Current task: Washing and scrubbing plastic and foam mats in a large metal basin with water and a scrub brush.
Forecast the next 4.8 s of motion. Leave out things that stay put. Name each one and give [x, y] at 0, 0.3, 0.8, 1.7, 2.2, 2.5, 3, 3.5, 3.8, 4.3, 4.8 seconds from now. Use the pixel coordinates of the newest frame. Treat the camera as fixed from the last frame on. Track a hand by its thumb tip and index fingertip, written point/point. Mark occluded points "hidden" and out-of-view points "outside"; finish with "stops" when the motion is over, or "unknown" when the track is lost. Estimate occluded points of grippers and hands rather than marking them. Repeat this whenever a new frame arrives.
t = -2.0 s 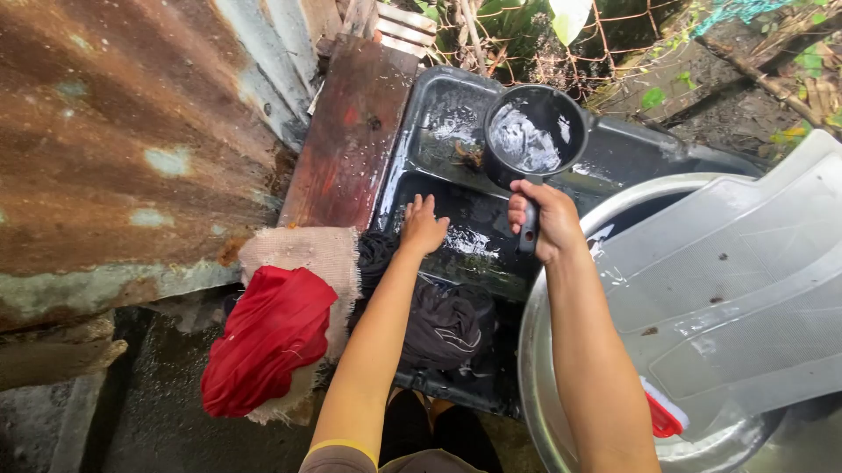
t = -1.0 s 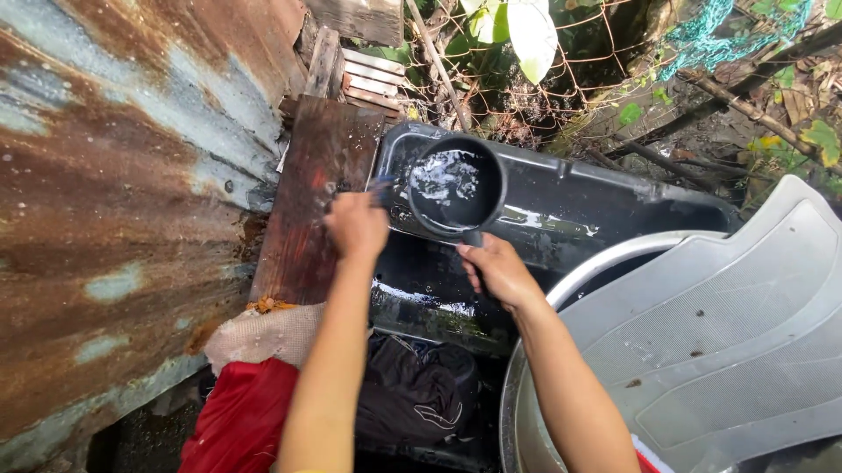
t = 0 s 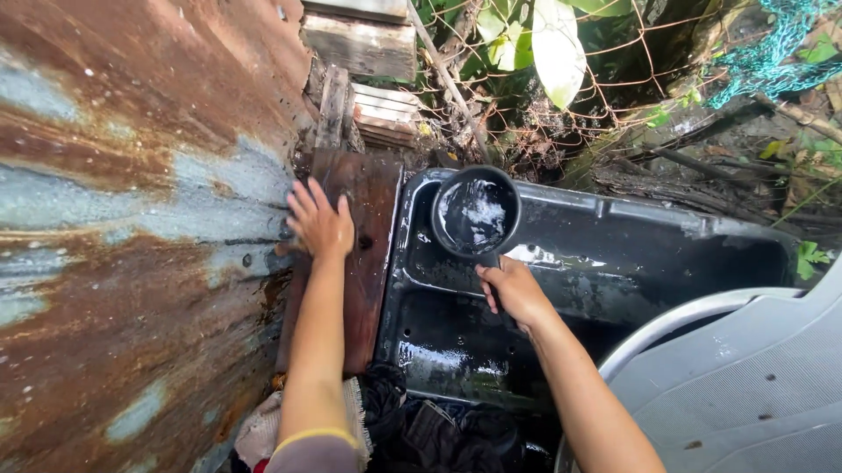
black plastic water dipper: [475, 213] [459, 222] [443, 214] [563, 226] [557, 220] [570, 216] [581, 203] [608, 207] [624, 206] [608, 216] [553, 226]
small blue and brown scrap: hidden hidden hidden [491, 219] [489, 213] [487, 210] [501, 212] [514, 214] [508, 206] [480, 189] [453, 187]
left hand: [343, 197]/[308, 178] [409, 271]/[417, 244] [336, 223]/[289, 218] [470, 239]/[475, 220] [536, 273]/[521, 243] [492, 236]/[461, 201] [517, 253]/[498, 210] [543, 258]/[530, 219] [508, 234]/[499, 194] [481, 216]/[479, 179] [451, 209]/[446, 176]
right hand: [478, 267]/[483, 278] [465, 275]/[473, 286] [457, 267]/[458, 273] [564, 276]/[570, 287] [561, 269]/[561, 278] [572, 269]/[575, 274] [584, 259]/[587, 269] [609, 259]/[609, 271] [621, 259]/[622, 270] [609, 270]/[611, 285] [552, 276]/[553, 286]

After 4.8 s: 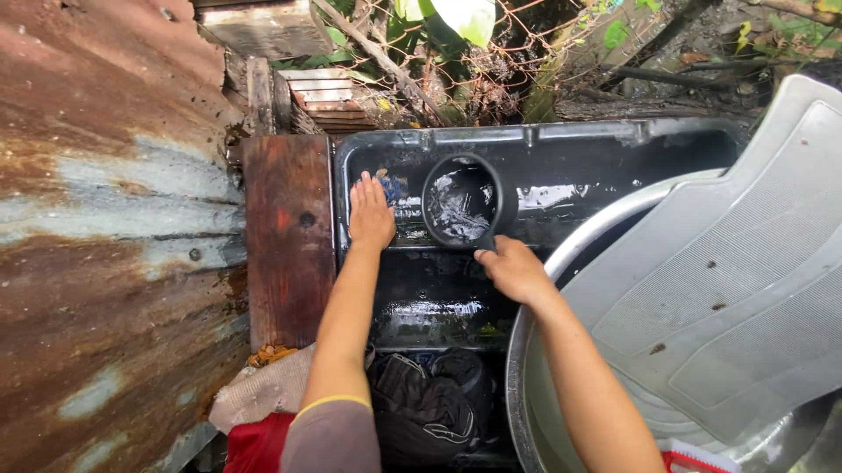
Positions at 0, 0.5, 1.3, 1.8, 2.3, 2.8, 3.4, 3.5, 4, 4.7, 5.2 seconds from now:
black plastic water dipper: [466, 201] [425, 189] [517, 233] [711, 305] outside outside outside outside [776, 390] outside outside
small blue and brown scrap: [387, 188] [368, 181] [348, 242] [440, 195] stops
left hand: [393, 209]/[377, 179] [381, 191]/[380, 196] [350, 234]/[351, 240] [429, 270]/[415, 255] [616, 407]/[611, 373] outside [655, 439]/[646, 406] [628, 422]/[618, 393] [594, 349]/[585, 341] [673, 396]/[674, 375] outside
right hand: [478, 252]/[486, 260] [434, 236]/[441, 245] [531, 299]/[527, 303] [708, 383]/[691, 376] outside outside outside outside [745, 465]/[766, 470] outside outside

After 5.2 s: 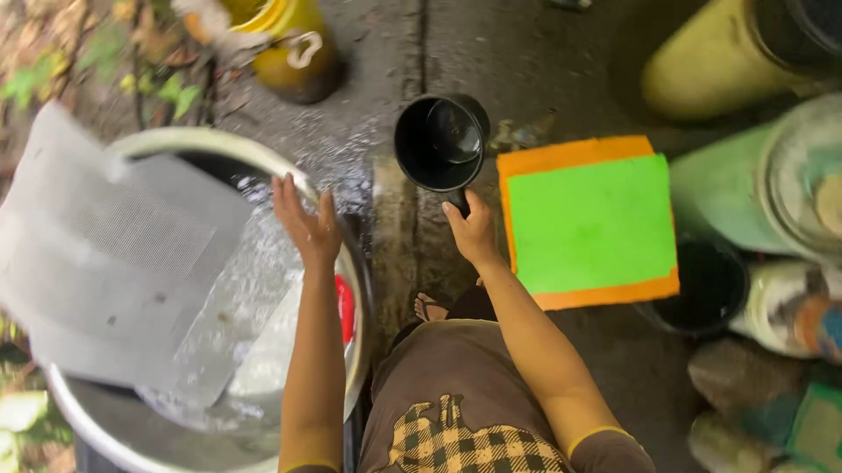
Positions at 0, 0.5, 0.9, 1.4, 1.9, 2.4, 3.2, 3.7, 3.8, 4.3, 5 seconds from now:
black plastic water dipper: [441, 142] [645, 205] [708, 241] [738, 188] [757, 179] [757, 179] hidden hidden hidden hidden hidden
grey plastic floor mat: [132, 263] [132, 263] [132, 263] [132, 263] [132, 263] [132, 263] [132, 263] [132, 263] [132, 263] [184, 264] [213, 344]
red scrub brush: [343, 309] [343, 309] [343, 309] [343, 309] [343, 309] [343, 309] [343, 309] [331, 365] [331, 380] [203, 351] [217, 326]
left hand: [330, 194]/[289, 172] [504, 202]/[496, 168] [577, 233]/[571, 202] [633, 225]/[634, 206] [605, 227]/[605, 199] [484, 230]/[471, 209] [273, 391]/[250, 391] [221, 399]/[228, 397] [214, 402]/[221, 398] [216, 406]/[226, 398] [230, 462]/[238, 456]
right hand: [445, 204]/[452, 198] [606, 247]/[614, 246] [671, 265]/[667, 270] [706, 209]/[708, 214] [694, 212]/[734, 209] [528, 246]/[541, 219] [314, 347]/[296, 326] [330, 379]/[305, 373] [327, 384]/[301, 384] [205, 355]/[188, 342] [232, 309]/[240, 290]

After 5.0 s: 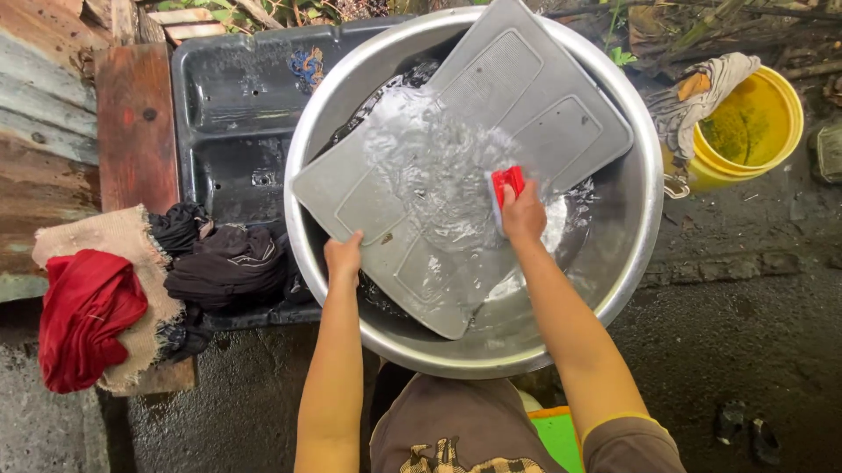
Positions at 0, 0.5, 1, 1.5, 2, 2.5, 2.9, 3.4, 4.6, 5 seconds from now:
grey plastic floor mat: [460, 177] [387, 228] [282, 209] [347, 154] [345, 154] [342, 54] [341, 48] [339, 60] [178, 126] [226, 160]
red scrub brush: [507, 188] [433, 172] [516, 169] [557, 206] stops
left hand: [360, 230]/[357, 231] [297, 244]/[292, 240] [185, 228]/[164, 277] [199, 202]/[199, 207] [171, 246]/[162, 242] [170, 190]/[176, 190] [173, 192]/[185, 192] [165, 191]/[181, 194] [11, 139]/outside [55, 142]/[34, 138]
right hand: [503, 187]/[517, 187] [429, 189]/[443, 156] [504, 174]/[528, 169] [465, 180]/[498, 154] [526, 148]/[536, 136] [554, 129]/[569, 112] [549, 134]/[555, 117] [546, 141]/[550, 123] [323, 130]/[317, 97] [343, 133]/[353, 97]

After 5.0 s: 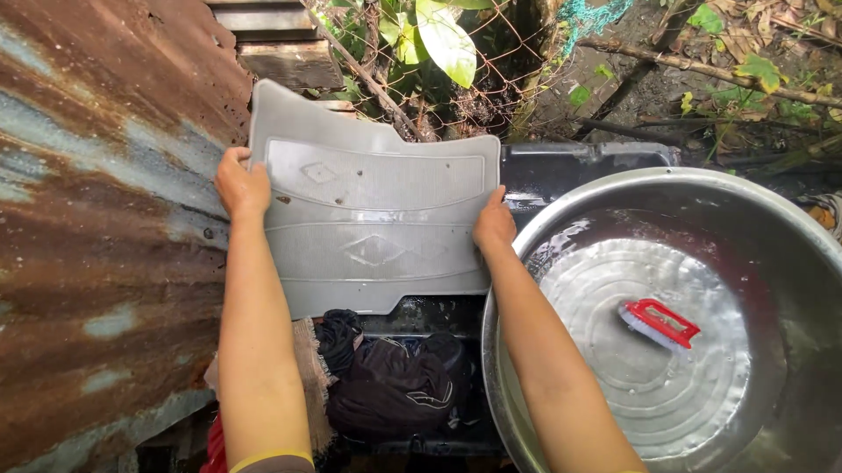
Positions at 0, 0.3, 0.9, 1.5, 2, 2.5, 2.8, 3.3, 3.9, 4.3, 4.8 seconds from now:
left hand: [259, 167]/[246, 159] [276, 190]/[251, 165] [427, 271]/[389, 231] [424, 285]/[429, 248] [454, 289]/[441, 248] [607, 401]/[604, 356] [593, 429]/[597, 387] [588, 436]/[601, 397] [632, 420]/[646, 403] outside/[690, 463] outside/[730, 470]
right hand: [487, 215]/[506, 186] [486, 214]/[500, 192] [496, 245]/[495, 238] [472, 282]/[470, 266] [517, 343]/[528, 314] outside/[688, 446] outside/[692, 459] outside/[729, 465] outside outside outside

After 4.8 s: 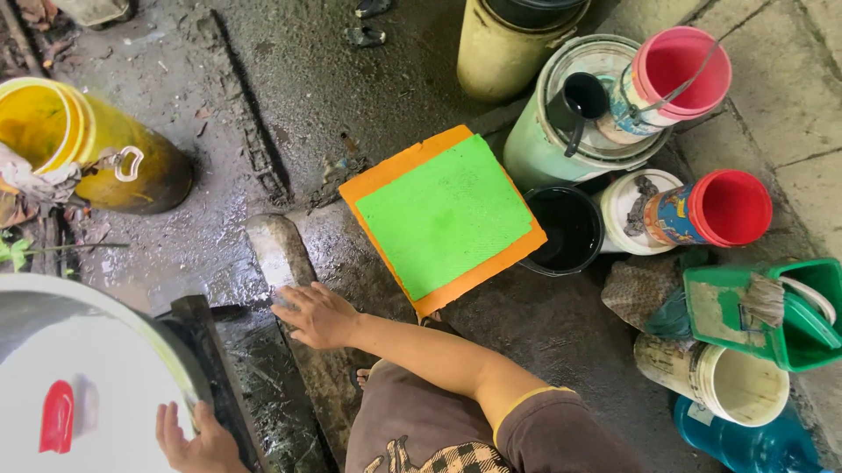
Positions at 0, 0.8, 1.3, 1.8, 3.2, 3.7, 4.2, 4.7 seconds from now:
black plastic basin: [533, 11] [533, 11] [533, 11] [533, 11] [533, 11] [533, 11] [534, 5] [521, 24]
left hand: [198, 407]/[173, 408] [245, 347]/[225, 339] [319, 309]/[287, 280] [391, 291]/[370, 255] [546, 89]/[526, 78] [528, 49]/[514, 55] [508, 63]/[505, 67] [495, 104]/[495, 106]
right hand: [292, 336]/[272, 305] [337, 308]/[328, 273] [383, 295]/[391, 259] [452, 290]/[462, 257] [621, 125]/[648, 100] [615, 135]/[628, 147] [620, 131]/[635, 143] [625, 120]/[637, 133]

